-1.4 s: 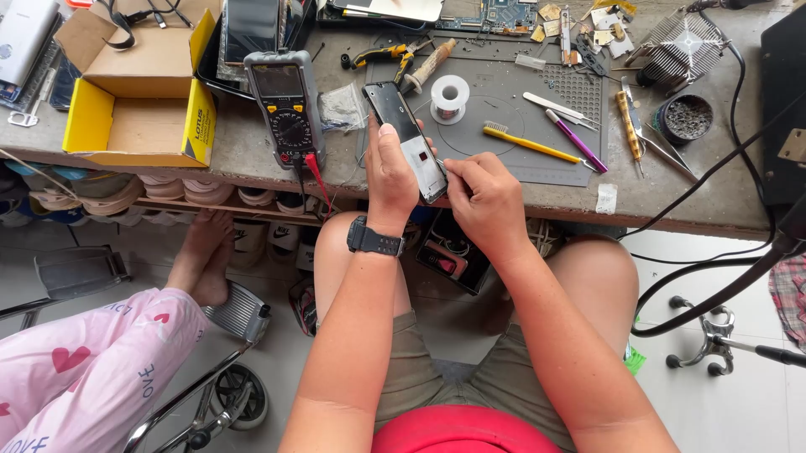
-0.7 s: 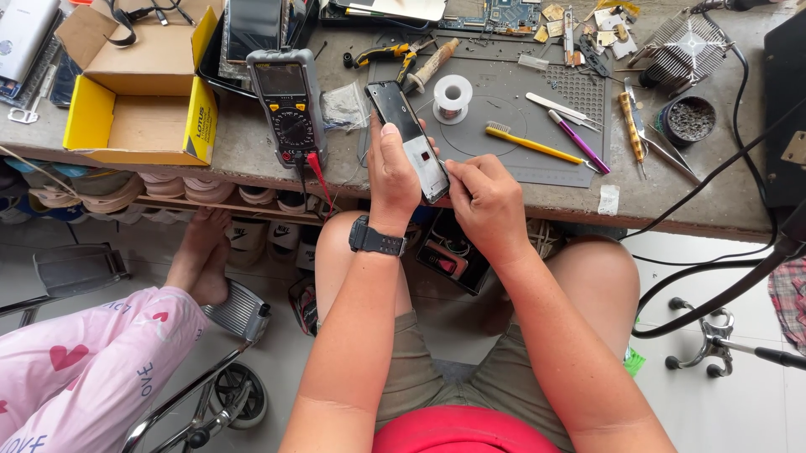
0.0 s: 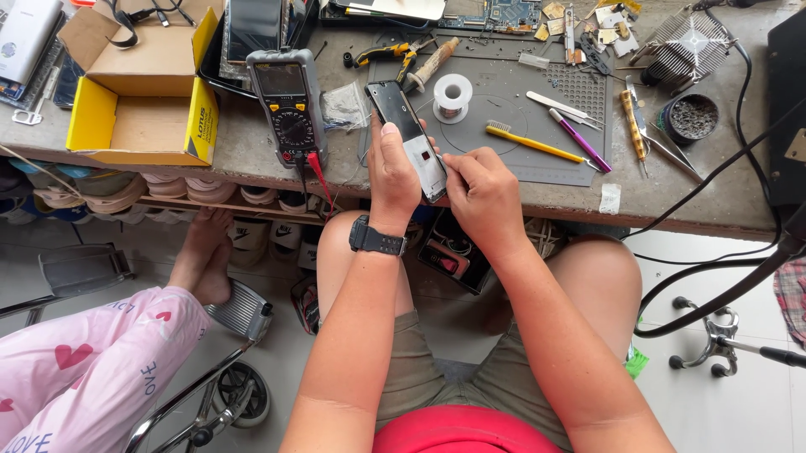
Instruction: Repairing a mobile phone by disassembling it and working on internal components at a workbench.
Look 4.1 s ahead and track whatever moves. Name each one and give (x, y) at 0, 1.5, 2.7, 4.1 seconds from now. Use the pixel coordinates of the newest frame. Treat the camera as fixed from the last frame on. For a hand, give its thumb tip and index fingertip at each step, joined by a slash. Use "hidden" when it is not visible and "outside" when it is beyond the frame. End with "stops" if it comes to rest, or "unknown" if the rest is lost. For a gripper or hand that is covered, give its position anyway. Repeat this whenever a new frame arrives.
right hand: (453, 165)/(444, 161) (453, 166)/(444, 162) (450, 162)/(442, 160) (420, 272)/(428, 269)

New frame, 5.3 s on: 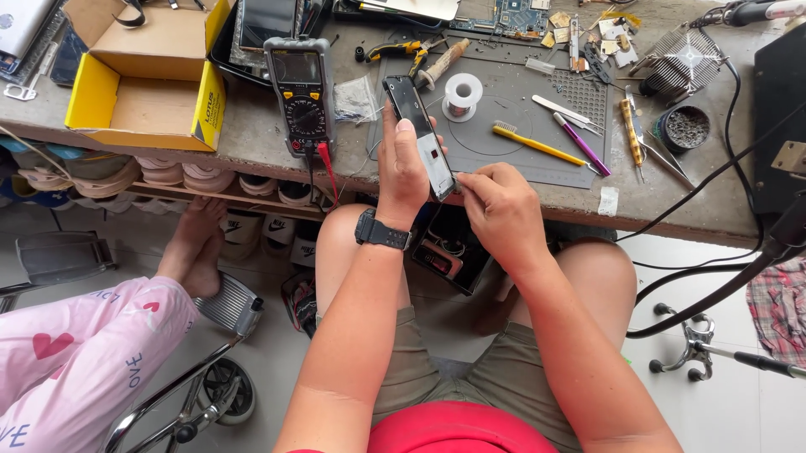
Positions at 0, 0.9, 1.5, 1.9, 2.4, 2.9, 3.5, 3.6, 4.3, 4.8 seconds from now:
thin metal pry tool: (458, 177) (476, 173) (460, 163) (457, 162) (449, 154) (449, 155) (453, 147) (457, 153) (461, 164) (463, 164)
left hand: (405, 124)/(400, 92) (405, 125)/(401, 94) (406, 127)/(402, 97) (405, 127)/(400, 92) (404, 127)/(399, 94) (405, 127)/(400, 93) (404, 127)/(401, 92) (405, 128)/(402, 93) (407, 129)/(403, 97) (406, 128)/(414, 100)
right hand: (468, 185)/(461, 179) (472, 177)/(470, 159) (455, 163)/(449, 156) (455, 164)/(449, 158) (456, 163)/(449, 159) (459, 163)/(452, 160) (457, 155)/(453, 150) (459, 157)/(455, 153) (458, 164)/(452, 158) (458, 165)/(452, 157)

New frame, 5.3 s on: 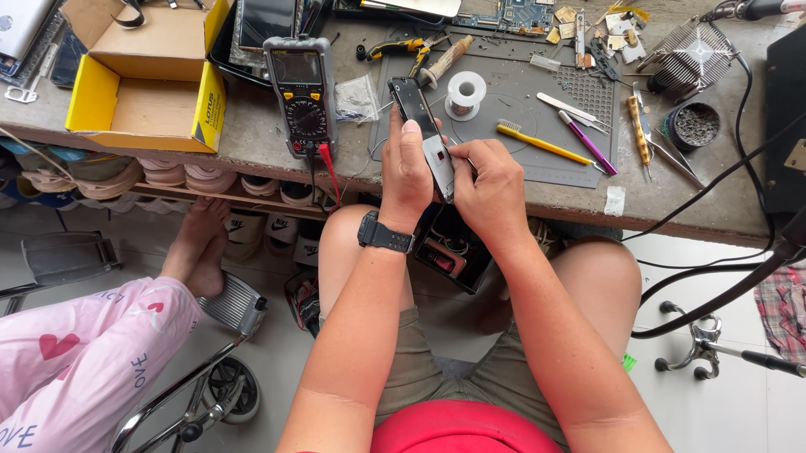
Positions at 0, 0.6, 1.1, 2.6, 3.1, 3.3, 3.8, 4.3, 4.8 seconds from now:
left hand: (412, 126)/(413, 94) (409, 126)/(407, 94) (410, 127)/(402, 92) (414, 131)/(449, 132) (422, 130)/(455, 133) (422, 130)/(456, 134) (403, 140)/(430, 145) (407, 145)/(427, 131) (405, 140)/(432, 148)
right hand: (460, 156)/(448, 152) (461, 155)/(447, 151) (461, 154)/(448, 148) (464, 164)/(454, 155) (467, 162)/(456, 157) (469, 159)/(455, 156) (467, 158)/(465, 150) stops

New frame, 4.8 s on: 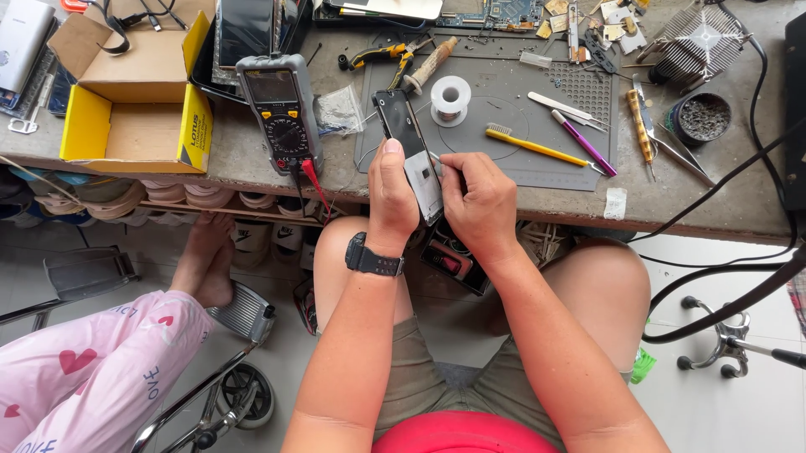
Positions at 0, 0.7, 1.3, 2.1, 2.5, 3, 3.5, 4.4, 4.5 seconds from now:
opened smartphone frame: (411, 154) (399, 154) (387, 154) (381, 152) (386, 155) (401, 165) (399, 158) stops
thin metal pry tool: (443, 162) (447, 171) (422, 211) (432, 185) (440, 172) (453, 185) (437, 183) (427, 171) (428, 172)
left hand: (387, 151)/(417, 157) (380, 149)/(418, 151) (363, 142)/(404, 124) (355, 136)/(395, 129) (357, 145)/(406, 154) (401, 168)/(407, 178) (400, 163)/(411, 164) (400, 163)/(407, 152) (399, 163)/(406, 153)
right hand: (449, 165)/(442, 163) (459, 170)/(450, 164) (425, 210)/(417, 210) (455, 185)/(434, 176) (442, 177)/(436, 158) (447, 184)/(440, 173) (437, 186)/(439, 179) stops

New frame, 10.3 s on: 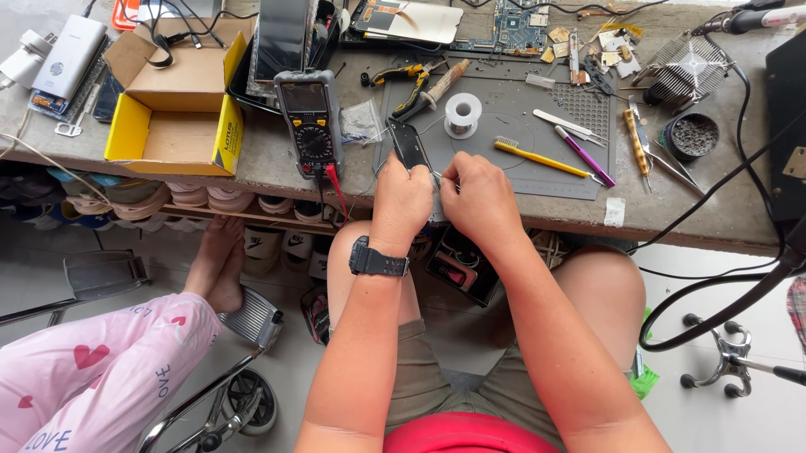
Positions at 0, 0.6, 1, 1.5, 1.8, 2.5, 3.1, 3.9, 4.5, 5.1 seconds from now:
left hand: (413, 171)/(417, 156) (412, 172)/(420, 161) (410, 180)/(417, 172) stops

